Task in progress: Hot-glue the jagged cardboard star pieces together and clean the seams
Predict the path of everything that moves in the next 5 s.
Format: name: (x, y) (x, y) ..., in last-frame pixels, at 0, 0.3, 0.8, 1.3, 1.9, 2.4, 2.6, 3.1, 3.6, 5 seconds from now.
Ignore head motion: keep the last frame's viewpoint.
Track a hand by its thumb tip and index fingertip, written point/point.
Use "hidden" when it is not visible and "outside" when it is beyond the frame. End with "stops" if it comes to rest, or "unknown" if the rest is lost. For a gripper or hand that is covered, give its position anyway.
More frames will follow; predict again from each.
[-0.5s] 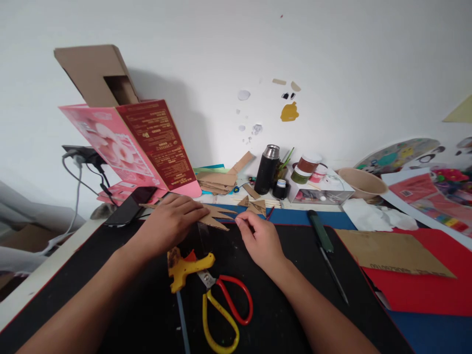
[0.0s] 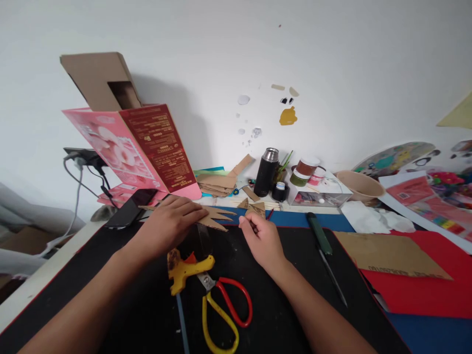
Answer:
right hand: (242, 218)/(244, 232) (235, 223)/(233, 226) (237, 224)/(234, 228) (238, 227)/(235, 231) (239, 228)/(236, 232) (240, 228)/(237, 232) (241, 227)/(237, 231) (239, 223)/(236, 228) (237, 225)/(234, 227) (240, 228)/(236, 230)

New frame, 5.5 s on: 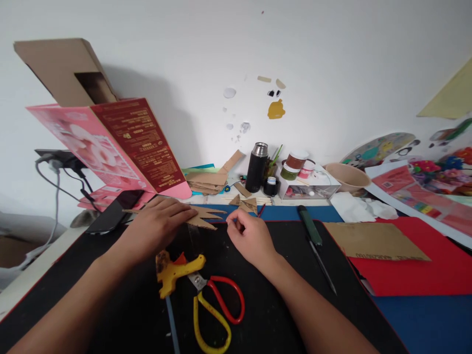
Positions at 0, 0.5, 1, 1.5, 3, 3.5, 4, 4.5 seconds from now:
right hand: (231, 223)/(228, 226) (232, 218)/(238, 233) (224, 226)/(222, 217) (222, 225)/(219, 222) (232, 215)/(226, 217) (232, 213)/(234, 228) (225, 223)/(225, 227) (229, 220)/(227, 226)

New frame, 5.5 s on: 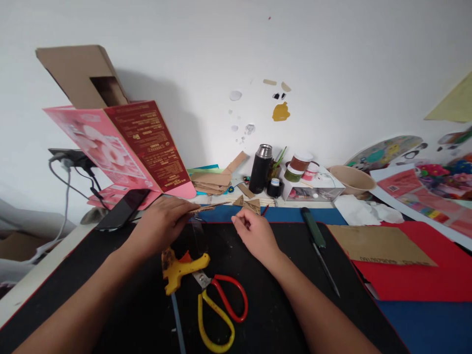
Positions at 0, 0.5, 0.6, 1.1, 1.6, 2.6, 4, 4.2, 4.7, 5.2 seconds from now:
jagged cardboard star piece: (202, 207) (205, 211) (205, 211) (208, 217) (204, 217) (206, 215) (213, 215) (214, 217) (212, 218) (211, 220)
left hand: (192, 213)/(200, 208) (194, 215)/(202, 210) (194, 215)/(202, 210) (190, 219)/(205, 215) (186, 218)/(202, 215) (191, 220)/(205, 214) (195, 225)/(209, 216) (197, 226)/(209, 218) (194, 227)/(209, 220) (193, 228)/(209, 222)
right hand: (234, 217)/(238, 226) (236, 214)/(236, 211) (237, 213)/(238, 206) (234, 217)/(232, 216) (232, 220)/(227, 219) (224, 224)/(222, 223) (229, 216)/(226, 220) (230, 216)/(227, 219) (229, 219)/(226, 215) (232, 218)/(228, 220)

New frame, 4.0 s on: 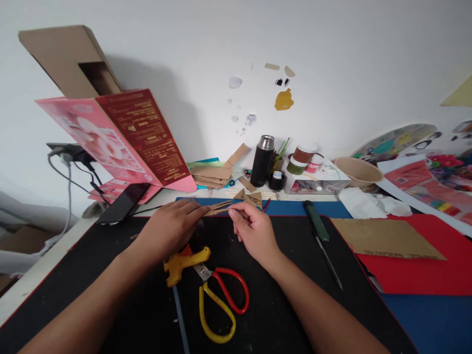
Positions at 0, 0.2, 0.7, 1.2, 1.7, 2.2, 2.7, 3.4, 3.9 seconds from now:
jagged cardboard star piece: (213, 208) (214, 210) (213, 212) (211, 214) (209, 214) (210, 213) (205, 203) (204, 197) (205, 203)
left hand: (195, 219)/(209, 210) (197, 219)/(210, 212) (194, 220)/(209, 214) (193, 222)/(209, 216) (192, 222)/(207, 216) (191, 222)/(207, 216) (189, 212)/(205, 202) stops

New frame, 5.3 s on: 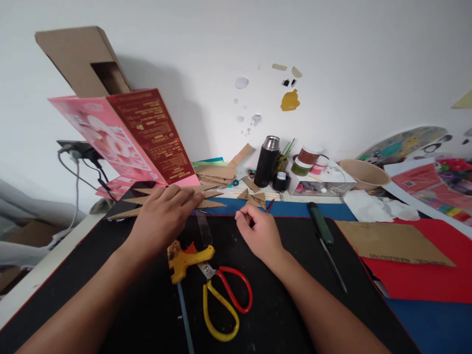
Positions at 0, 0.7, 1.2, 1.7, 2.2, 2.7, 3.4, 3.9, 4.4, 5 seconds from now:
jagged cardboard star piece: (204, 199) (209, 202) (211, 204) (211, 206) (213, 209) (209, 205) (202, 201) (186, 177) (186, 182) (204, 196)
left hand: (188, 206)/(203, 194) (196, 211)/(210, 201) (198, 214)/(212, 204) (197, 216)/(211, 207) (196, 215)/(211, 209) (195, 214)/(207, 206) (188, 208)/(202, 199) (179, 187)/(187, 179) (181, 190)/(192, 182) (194, 204)/(208, 196)
right hand: (238, 214)/(239, 224) (235, 215)/(232, 217) (238, 219)/(233, 222) (239, 219)/(235, 220) (239, 218)/(236, 222) (238, 216)/(235, 220) (237, 215)/(236, 220) (240, 212)/(239, 215) (212, 273)/(215, 261) (240, 308)/(233, 297)

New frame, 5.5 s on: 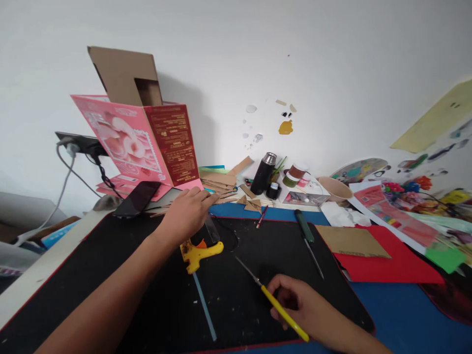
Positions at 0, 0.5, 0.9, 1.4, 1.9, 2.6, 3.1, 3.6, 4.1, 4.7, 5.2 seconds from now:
jagged cardboard star piece: (215, 196) (213, 192) (207, 188) (204, 187) (195, 180) (196, 181) (199, 189) stops
scissors with red and yellow handles: (268, 294) (268, 245) (265, 214) (253, 234) (246, 242) (252, 238) (250, 239) stops
left hand: (206, 205)/(218, 196) (205, 203)/(217, 193) (200, 200)/(211, 189) (201, 198)/(210, 187) (199, 195)/(209, 184) (200, 197)/(210, 186) (208, 204)/(218, 194) (209, 207)/(218, 195) (209, 208)/(220, 197) stops
right hand: (266, 314)/(270, 303) (259, 251)/(262, 252) (267, 211)/(252, 209) (256, 226)/(239, 226) (247, 241)/(228, 233) (244, 232)/(235, 233) (239, 234)/(234, 236) (236, 236)/(233, 237) (235, 236)/(234, 238) (235, 236)/(235, 238) (235, 238)/(237, 242)

